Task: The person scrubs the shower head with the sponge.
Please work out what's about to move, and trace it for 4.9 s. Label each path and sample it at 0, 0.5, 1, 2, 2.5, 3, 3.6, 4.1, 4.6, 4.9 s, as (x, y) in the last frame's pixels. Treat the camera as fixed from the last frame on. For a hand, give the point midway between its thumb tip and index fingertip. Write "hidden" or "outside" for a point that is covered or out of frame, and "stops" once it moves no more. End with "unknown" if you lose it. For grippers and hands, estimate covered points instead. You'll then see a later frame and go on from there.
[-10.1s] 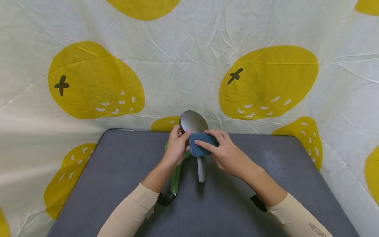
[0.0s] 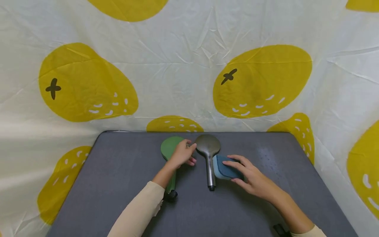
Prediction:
green shower head: (169, 154) (169, 154) (169, 154) (173, 158) (173, 154) (179, 146) (191, 137) (193, 149) (188, 150) (188, 149)
blue sponge: (227, 167) (222, 166) (222, 168) (221, 169) (219, 165) (215, 154) (204, 147) (218, 113) (204, 145) (202, 143)
left hand: (198, 143) (178, 155) (173, 160) (176, 161) (178, 155) (185, 149) (197, 149) stops
right hand: (232, 173) (226, 172) (226, 174) (225, 175) (223, 171) (218, 160) (207, 153) (220, 119) (205, 152) (204, 149)

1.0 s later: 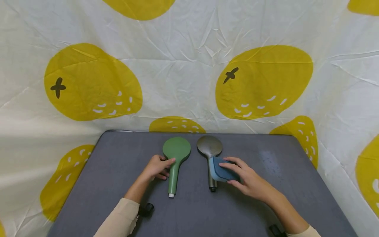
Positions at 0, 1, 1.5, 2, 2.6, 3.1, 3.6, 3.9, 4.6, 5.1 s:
green shower head: (176, 160) (175, 159) (176, 154) (182, 147) (194, 138) (196, 151) (191, 151) (191, 150) (193, 159) (194, 159)
blue sponge: (223, 169) (223, 171) (220, 167) (216, 156) (206, 149) (220, 115) (206, 147) (204, 144) (202, 138) (202, 136)
left hand: (174, 161) (178, 162) (180, 156) (187, 150) (199, 151) (202, 153) (200, 151) (201, 151) (203, 153) (203, 153)
right hand: (228, 176) (227, 177) (224, 173) (220, 162) (209, 155) (222, 120) (207, 153) (206, 151) (204, 146) (205, 143)

